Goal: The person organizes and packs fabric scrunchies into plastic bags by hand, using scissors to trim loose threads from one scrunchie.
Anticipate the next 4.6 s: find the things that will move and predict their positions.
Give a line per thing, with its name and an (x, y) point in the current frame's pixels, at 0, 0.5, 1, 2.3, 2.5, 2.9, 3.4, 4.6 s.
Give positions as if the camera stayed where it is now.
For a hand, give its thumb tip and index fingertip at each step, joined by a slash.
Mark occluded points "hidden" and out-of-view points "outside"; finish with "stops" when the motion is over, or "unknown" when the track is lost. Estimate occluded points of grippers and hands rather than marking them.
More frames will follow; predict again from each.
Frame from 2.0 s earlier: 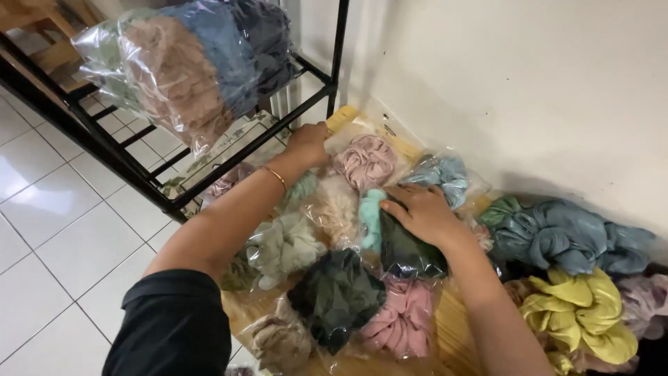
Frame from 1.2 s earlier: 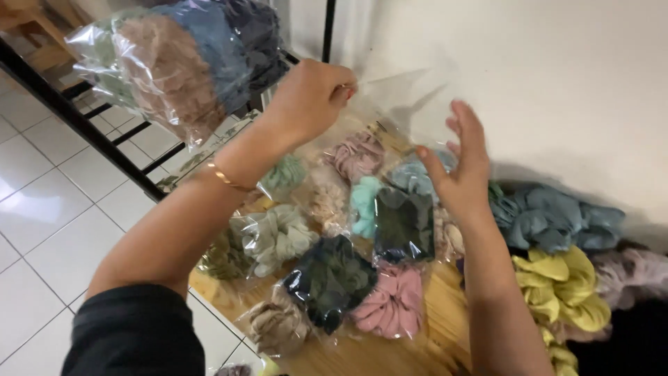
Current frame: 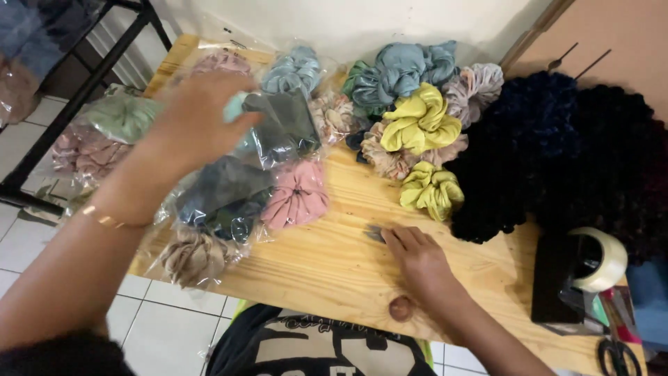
empty clear plastic bag: (240, 155) (250, 133) stops
small black thread snips: (381, 236) (420, 231) (419, 237) hidden hidden (428, 200) (440, 213) (432, 230)
dusty blue satin scrunchie: (395, 73) (416, 68) (401, 41) (388, 158) (394, 163) (392, 183) (387, 193) (393, 191)
left hand: (262, 118)/(258, 86) (421, 91)/(418, 50) (401, 37)/outside (386, 194)/(402, 162) (391, 203)/(396, 146) (385, 199)/(395, 155) (397, 195)/(393, 181) (388, 187)/(404, 156)
right hand: (409, 257)/(385, 230) (417, 227)/(412, 237) (413, 232)/(408, 235) (413, 200)/(397, 183) (415, 200)/(400, 182) (433, 198)/(415, 178) (446, 210)/(429, 187) (423, 218)/(407, 206)

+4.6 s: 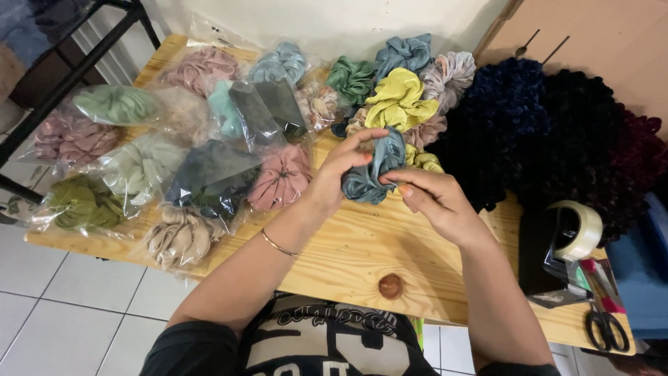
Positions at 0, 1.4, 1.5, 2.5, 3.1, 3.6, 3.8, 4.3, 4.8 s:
small black thread snips: (409, 186) (422, 179) (423, 180) (415, 178) (418, 184) (413, 185) (421, 183) (419, 183) (436, 179)
left hand: (368, 158)/(383, 130) (384, 165)/(381, 160) (377, 156)/(374, 161) (380, 170)/(374, 131) (368, 151)/(368, 140) (379, 166)/(382, 151) (375, 164)/(379, 140) (371, 171)/(377, 152) (376, 168)/(380, 145)
right hand: (403, 183)/(387, 173) (405, 174)/(395, 160) (406, 176)/(396, 162) (404, 171)/(392, 161) (399, 181)/(386, 165) (397, 181)/(388, 166) (403, 175)/(394, 164) (399, 179)/(390, 167) (414, 170)/(405, 159)

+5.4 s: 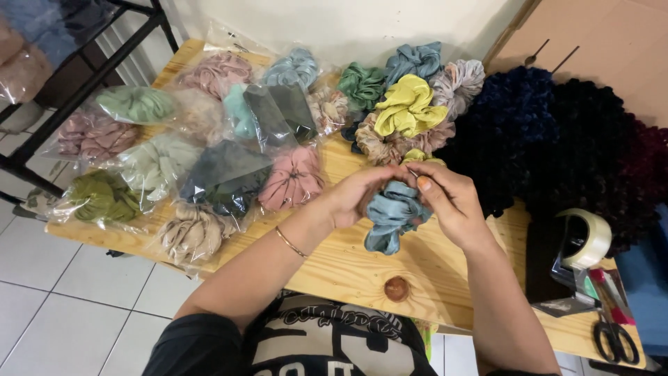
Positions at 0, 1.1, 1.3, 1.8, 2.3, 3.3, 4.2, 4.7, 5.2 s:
small black thread snips: (420, 178) (448, 176) (423, 190) (428, 185) (436, 177) (427, 187) (424, 195) (437, 189) (422, 188)
dusty blue satin scrunchie: (394, 213) (396, 165) (396, 166) (394, 153) (392, 164) (391, 168) (385, 174) (386, 159) (391, 165)
left hand: (400, 170)/(417, 180) (384, 184)/(397, 137) (389, 177)/(398, 152) (391, 181)/(383, 131) (393, 185)/(389, 149) (395, 188)/(393, 145) (372, 145)/(390, 155) (393, 181)/(397, 162) (392, 187)/(394, 142)
right hand: (424, 174)/(406, 166) (434, 168)/(427, 153) (404, 186)/(392, 173) (409, 176)/(402, 167) (419, 166)/(410, 155) (409, 184)/(401, 170) (409, 188)/(393, 177) (419, 185)/(410, 172) (404, 183)/(401, 167)

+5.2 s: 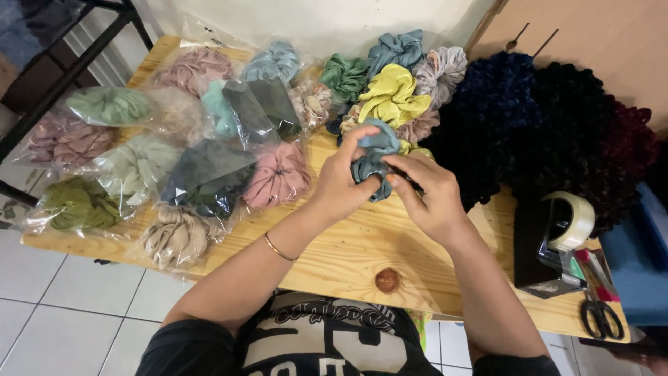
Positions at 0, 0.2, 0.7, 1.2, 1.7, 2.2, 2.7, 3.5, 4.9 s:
small black thread snips: (407, 179) (423, 181) (413, 182) (402, 180) (415, 182) (420, 173) (404, 175) (405, 181) (402, 186)
dusty blue satin scrunchie: (376, 157) (372, 158) (368, 157) (375, 146) (375, 152) (372, 145) (374, 150) (366, 142) (375, 148)
left hand: (378, 179)/(377, 133) (375, 176)/(377, 122) (367, 144)/(372, 122) (381, 178)/(382, 124) (377, 167)/(373, 107) (374, 165)/(377, 115) (364, 168)/(375, 123) (368, 160)/(379, 125) (369, 153)/(367, 133)
right hand: (390, 174)/(385, 159) (403, 171)/(392, 162) (392, 175)/(379, 161) (387, 178)/(383, 163) (395, 178)/(387, 160) (405, 168)/(396, 151) (390, 166)/(385, 155) (389, 177)/(380, 163) (386, 185)/(377, 172)

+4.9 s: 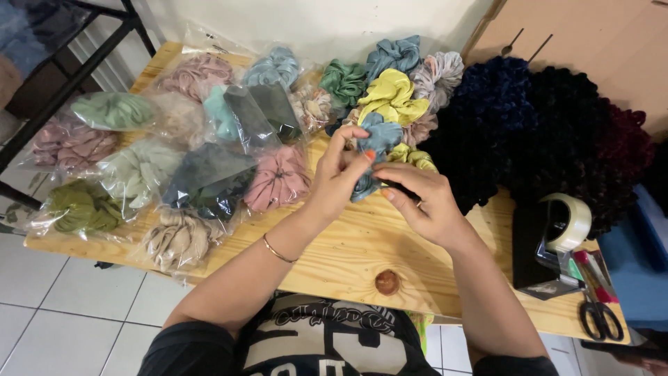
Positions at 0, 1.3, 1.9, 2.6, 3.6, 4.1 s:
small black thread snips: (400, 188) (415, 176) (410, 174) (417, 179) (397, 171) (402, 185)
dusty blue satin scrunchie: (374, 151) (370, 152) (375, 157) (371, 168) (370, 147) (370, 152)
left hand: (368, 156)/(365, 137) (378, 169)/(369, 161) (382, 171)/(381, 144) (366, 172)/(370, 136) (377, 176)/(378, 136) (366, 176)/(375, 128)
right hand: (384, 187)/(375, 174) (395, 172)/(389, 157) (393, 170)/(391, 155) (399, 176)/(392, 160) (389, 172)/(390, 158) (385, 182)/(378, 169)

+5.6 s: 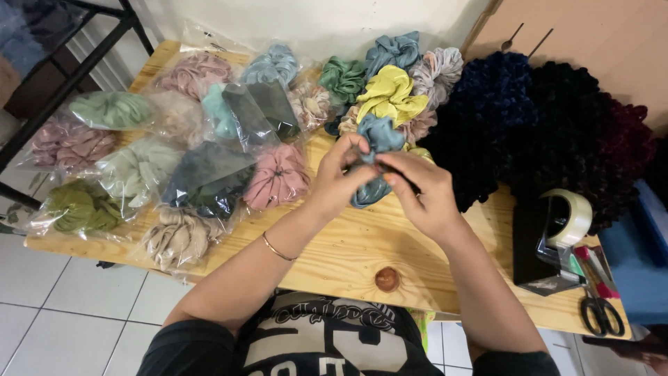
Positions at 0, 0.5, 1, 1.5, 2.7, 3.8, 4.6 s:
small black thread snips: (402, 179) (406, 167) (396, 167) (426, 165) (425, 177) (403, 174) (423, 176)
dusty blue satin scrunchie: (376, 159) (374, 157) (373, 153) (372, 161) (371, 155) (375, 159) (367, 146)
left hand: (378, 167)/(367, 149) (371, 162)/(381, 133) (373, 167)/(383, 136) (373, 164)/(365, 127) (382, 176)/(381, 156) (380, 183)/(380, 126) (371, 171)/(363, 134)
right hand: (386, 173)/(378, 156) (399, 163)/(391, 154) (388, 167)/(386, 156) (413, 154)/(411, 138) (405, 175)/(400, 157) (391, 170)/(386, 164) (404, 167)/(397, 159)

